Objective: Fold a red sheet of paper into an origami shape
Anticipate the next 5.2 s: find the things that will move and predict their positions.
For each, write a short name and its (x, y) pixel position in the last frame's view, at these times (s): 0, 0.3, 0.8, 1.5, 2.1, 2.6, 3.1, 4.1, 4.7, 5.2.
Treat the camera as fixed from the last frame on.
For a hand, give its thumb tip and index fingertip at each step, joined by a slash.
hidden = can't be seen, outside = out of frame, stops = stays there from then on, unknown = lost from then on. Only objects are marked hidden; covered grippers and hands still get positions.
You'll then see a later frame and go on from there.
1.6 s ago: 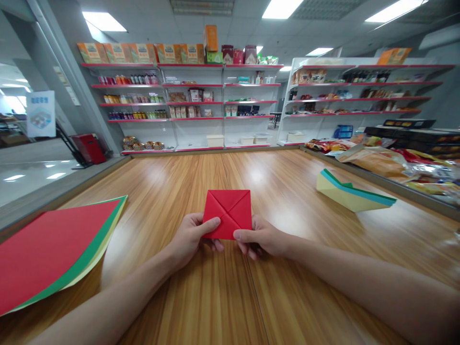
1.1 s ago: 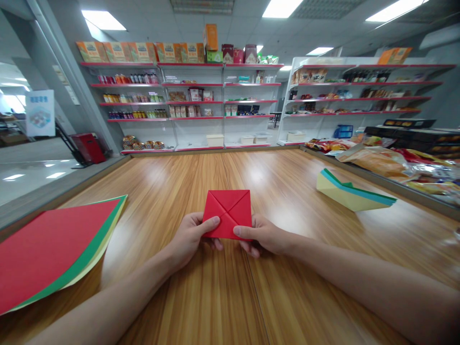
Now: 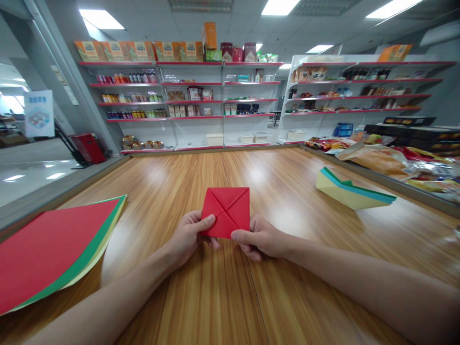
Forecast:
folded red origami paper: (226, 211) (221, 204) (221, 206) (221, 204) (220, 204) (223, 207) (224, 208) (225, 213) (227, 215) (221, 207)
left hand: (217, 217)/(218, 228) (215, 212)/(216, 222) (216, 214)/(220, 220) (216, 213)/(220, 215) (214, 214)/(219, 217) (216, 211)/(219, 217) (218, 211)/(220, 221) (219, 214)/(219, 226) (218, 213)/(219, 227) (213, 210)/(213, 221)
right hand: (233, 234)/(248, 252) (240, 210)/(246, 249) (231, 225)/(242, 246) (239, 211)/(243, 244) (235, 219)/(245, 249) (233, 224)/(247, 251) (239, 211)/(244, 244) (239, 217)/(249, 253) (232, 239)/(246, 260) (232, 227)/(247, 256)

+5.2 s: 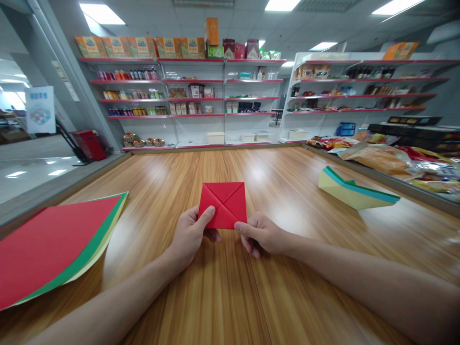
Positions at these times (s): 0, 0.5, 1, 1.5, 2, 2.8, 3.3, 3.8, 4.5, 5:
right hand: (235, 224)/(249, 254) (239, 218)/(249, 253) (239, 218)/(245, 251) (234, 228)/(243, 251) (247, 230)/(244, 249) (249, 231)/(248, 249) (247, 231)/(251, 249) (245, 231)/(250, 249) (235, 230)/(244, 249) (240, 250)/(240, 254)

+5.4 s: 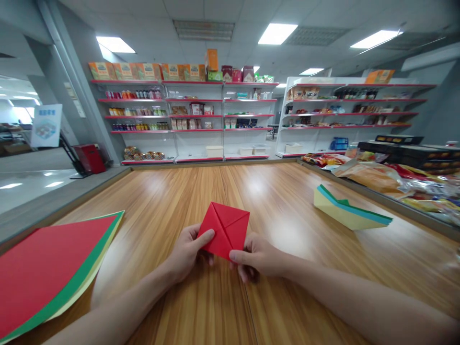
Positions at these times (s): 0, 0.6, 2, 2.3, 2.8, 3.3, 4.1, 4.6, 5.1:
folded red origami paper: (225, 229) (224, 269) (225, 267) (225, 271) (223, 251) (233, 259) (230, 262) (234, 266) (235, 271)
left hand: (215, 230)/(215, 240) (215, 250)/(210, 261) (222, 250)/(226, 247) (223, 249)/(228, 250) (216, 239)/(221, 229) (227, 249)/(230, 247) (223, 249)/(223, 264) (225, 251)/(227, 263) (228, 255)/(229, 268)
right hand: (230, 253)/(235, 272) (243, 226)/(245, 249) (236, 251)/(249, 266) (239, 243)/(251, 264) (241, 229)/(242, 250) (240, 234)/(237, 240) (236, 241)/(236, 241) (234, 246)/(235, 234) (236, 242)/(247, 255)

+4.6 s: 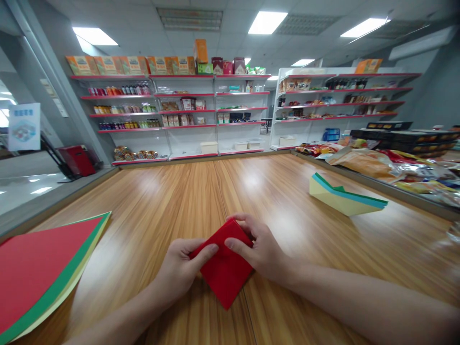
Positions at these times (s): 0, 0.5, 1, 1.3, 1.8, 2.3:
left hand: (217, 246)/(220, 259) (220, 251)/(222, 265) (222, 251)/(220, 266) (220, 249)/(222, 264) (217, 248)/(223, 245) (222, 254)/(226, 263)
right hand: (227, 240)/(228, 227) (229, 236)/(241, 249) (230, 236)/(243, 249) (233, 235)/(242, 249) (229, 233)/(236, 248) (229, 236)/(241, 252)

